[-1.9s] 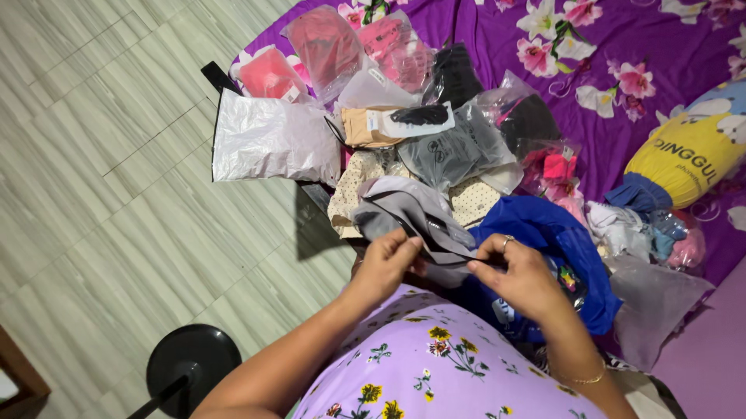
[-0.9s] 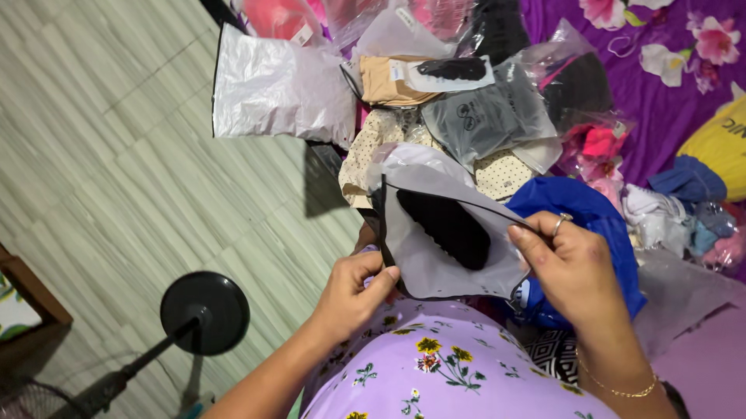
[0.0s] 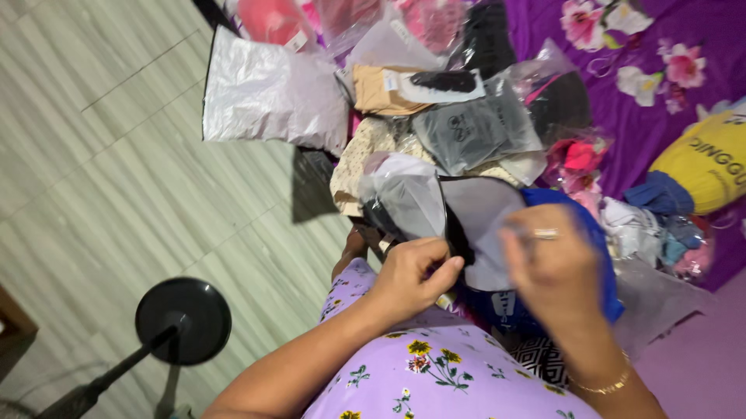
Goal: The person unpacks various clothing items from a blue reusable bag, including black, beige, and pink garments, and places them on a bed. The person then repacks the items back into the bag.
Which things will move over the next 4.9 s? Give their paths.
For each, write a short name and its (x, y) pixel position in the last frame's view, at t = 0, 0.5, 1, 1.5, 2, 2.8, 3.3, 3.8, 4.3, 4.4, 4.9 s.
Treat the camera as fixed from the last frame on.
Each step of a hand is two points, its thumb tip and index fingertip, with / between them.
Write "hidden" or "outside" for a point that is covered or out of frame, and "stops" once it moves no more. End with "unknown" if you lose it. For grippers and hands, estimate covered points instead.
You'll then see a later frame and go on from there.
frosted zip pouch with black garment: (472, 227) (456, 235) (500, 239) (499, 248) (492, 252) (482, 248) (447, 205) (463, 224) (502, 224) (507, 214) (524, 298)
left hand: (459, 263)/(438, 270) (509, 314)/(493, 305) (456, 258)/(443, 278) (478, 265)/(454, 282) (471, 264)/(446, 284) (471, 277)/(456, 297) (467, 255)/(481, 264) (444, 250)/(441, 266) (571, 361)/(575, 338) (572, 364)/(579, 343) (490, 235)/(502, 230)
right hand: (511, 240)/(516, 226) (433, 253)/(426, 245) (513, 232)/(506, 223) (517, 231)/(504, 229) (516, 276)/(492, 259) (528, 286)/(520, 253) (508, 278)/(525, 274) (586, 293)/(592, 291) (579, 344)/(588, 343) (581, 356)/(589, 356) (676, 353)/(676, 352)

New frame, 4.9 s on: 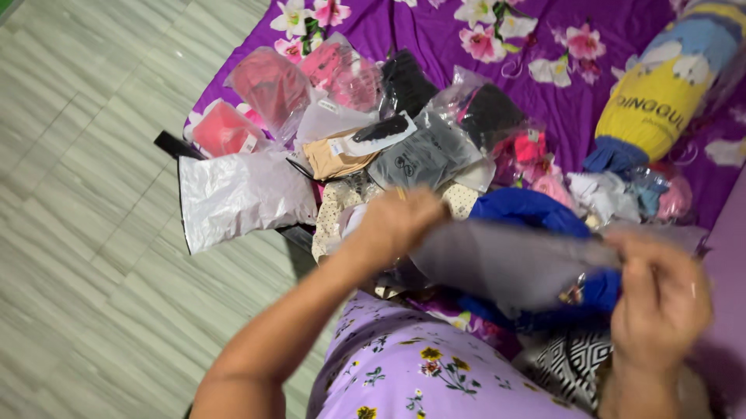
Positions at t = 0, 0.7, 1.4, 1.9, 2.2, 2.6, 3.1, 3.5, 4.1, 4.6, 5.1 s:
frosted zip pouch with black garment: (507, 262) (353, 110) stops
blue reusable bag: (536, 227) (521, 242) (523, 242) (535, 229) (539, 226) (555, 204) (625, 180) stops
frosted zip pouch with white garment: (541, 238) (541, 238) (541, 238) (535, 230) (536, 234) (540, 245) (505, 237) (528, 246) (539, 252) (509, 244) (514, 253)
left hand: (430, 221)/(437, 213) (406, 182)/(406, 174) (445, 286)/(440, 274) (453, 281)/(446, 276) (450, 284)/(447, 272) (479, 273)/(470, 261) (450, 253)/(480, 265) (484, 247)/(500, 255) (469, 239)/(475, 237) (461, 226)/(464, 223) (501, 242)/(498, 236)
right hand: (629, 261)/(631, 259) (496, 281)/(520, 263) (493, 273)/(487, 265) (505, 284)/(504, 260) (527, 277)/(523, 262) (550, 278)/(545, 255) (490, 295)/(497, 261) (501, 284)/(546, 245) (575, 279)/(570, 249) (541, 280)/(538, 257) (539, 263)/(520, 242)

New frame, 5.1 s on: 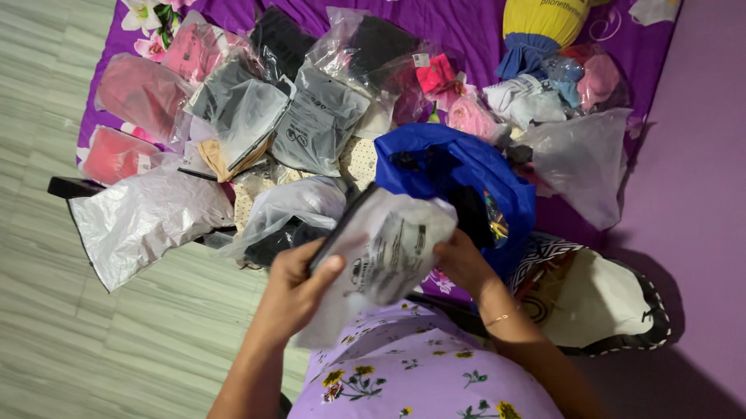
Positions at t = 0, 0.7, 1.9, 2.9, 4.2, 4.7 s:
blue reusable bag: (464, 186) (464, 186) (446, 213) (444, 216) (413, 215) (403, 255)
frosted zip pouch with white garment: (379, 256) (343, 269) (459, 222) (488, 209) stops
coral zip pouch with white edges: hidden hidden hidden hidden (459, 204) (410, 244)
left hand: (342, 258)/(351, 245) (274, 256)/(292, 251) (415, 280)/(402, 264) (378, 274)/(369, 278) (372, 242)/(352, 230) (365, 252)/(377, 213)
right hand: (437, 242)/(422, 221) (421, 248)/(390, 241) (487, 216)/(475, 194) (439, 267)/(427, 226) (458, 228)/(456, 213) (469, 234)/(484, 205)

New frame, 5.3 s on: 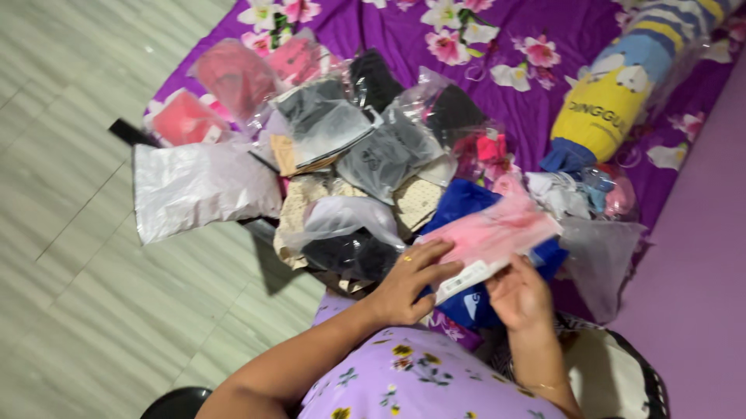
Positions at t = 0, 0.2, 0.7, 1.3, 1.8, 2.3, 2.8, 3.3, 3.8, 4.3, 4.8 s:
coral zip pouch with white edges: (487, 242) (495, 252) (449, 312) (444, 288) (423, 293) (425, 286) (440, 312) (439, 298) (431, 299) (402, 274) (412, 227)
left hand: (431, 299)/(453, 264) (444, 297)/(457, 278) (451, 311)/(442, 303) (382, 240)/(392, 247) (397, 262)/(408, 266) (358, 252)/(372, 247) (430, 299)/(436, 286) (419, 307)/(422, 302) (404, 301)/(406, 295) (373, 264)/(373, 258) (423, 279)/(432, 251)
right hand: (515, 255)/(508, 242) (518, 264)/(510, 248) (459, 303)/(462, 296) (512, 298)/(512, 292) (471, 295)/(474, 288) (482, 297)/(486, 292) (472, 314)/(473, 305) (487, 305)/(486, 295) (489, 291)/(489, 279) (436, 306)/(431, 301) (416, 276)/(413, 264)

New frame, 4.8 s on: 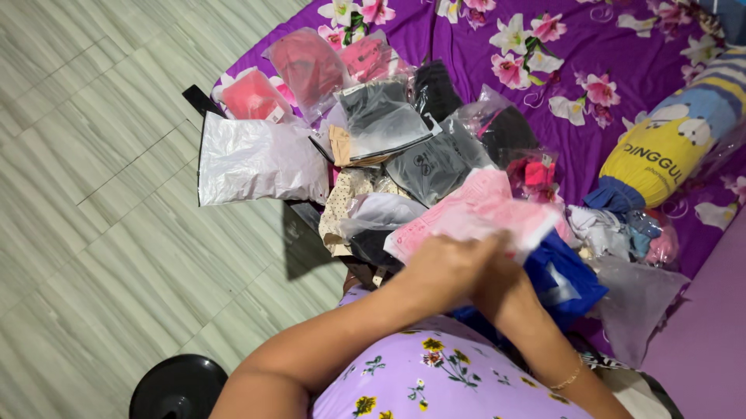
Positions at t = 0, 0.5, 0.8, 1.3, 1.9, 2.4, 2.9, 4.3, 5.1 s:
coral zip pouch with white edges: (476, 219) (514, 266) (474, 255) (440, 201) (428, 218) (442, 224) (453, 214) (499, 216) (499, 216)
hot pink strappy garment: hidden hidden (541, 253) (590, 275) (561, 300) (539, 307) (536, 303) (485, 242) (535, 243)
left hand: (484, 267)/(500, 240) (480, 218)/(478, 181) (443, 193)/(443, 205) (402, 172)/(401, 187) (414, 212)/(408, 209) (428, 207)/(431, 184) (475, 224)/(481, 206) (473, 248)/(483, 226) (541, 257)/(565, 244)
right hand: (465, 269)/(464, 257) (502, 257)/(489, 238) (530, 264)/(520, 236) (674, 307)/(612, 248) (608, 323)/(585, 277) (576, 325)/(560, 286) (570, 320)/(557, 286) (542, 264)/(542, 237) (560, 266)/(534, 247)

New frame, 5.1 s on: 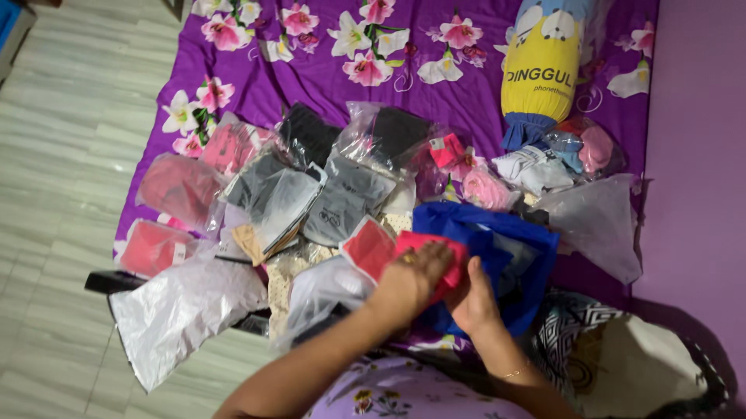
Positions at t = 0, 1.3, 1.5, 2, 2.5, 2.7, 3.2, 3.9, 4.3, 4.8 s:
hot pink strappy garment: (434, 258) (508, 275) (502, 231) (435, 249) (417, 235) (412, 229) (432, 266) (427, 296) (390, 313) (393, 381)
clear plastic bag with pink item: (443, 152) (432, 169) (423, 214) (397, 224) (402, 231) (408, 235) (426, 267) (434, 292) (397, 305) (391, 378)
left hand: (436, 279)/(451, 254) (426, 181)/(428, 164) (405, 210)/(412, 175) (409, 244)/(401, 206) (439, 303)/(442, 251) (450, 334)/(462, 280) (395, 313)/(398, 278) (381, 312)/(385, 309) (348, 326)/(347, 320) (390, 349)/(399, 356)
right hand: (474, 262)/(447, 251) (513, 291)/(518, 262) (538, 253)/(513, 212) (438, 266)/(443, 245) (417, 268)/(420, 247) (416, 268)/(416, 251) (405, 275)/(406, 257) (492, 304)/(501, 282) (445, 300)/(447, 296) outside/(458, 410)

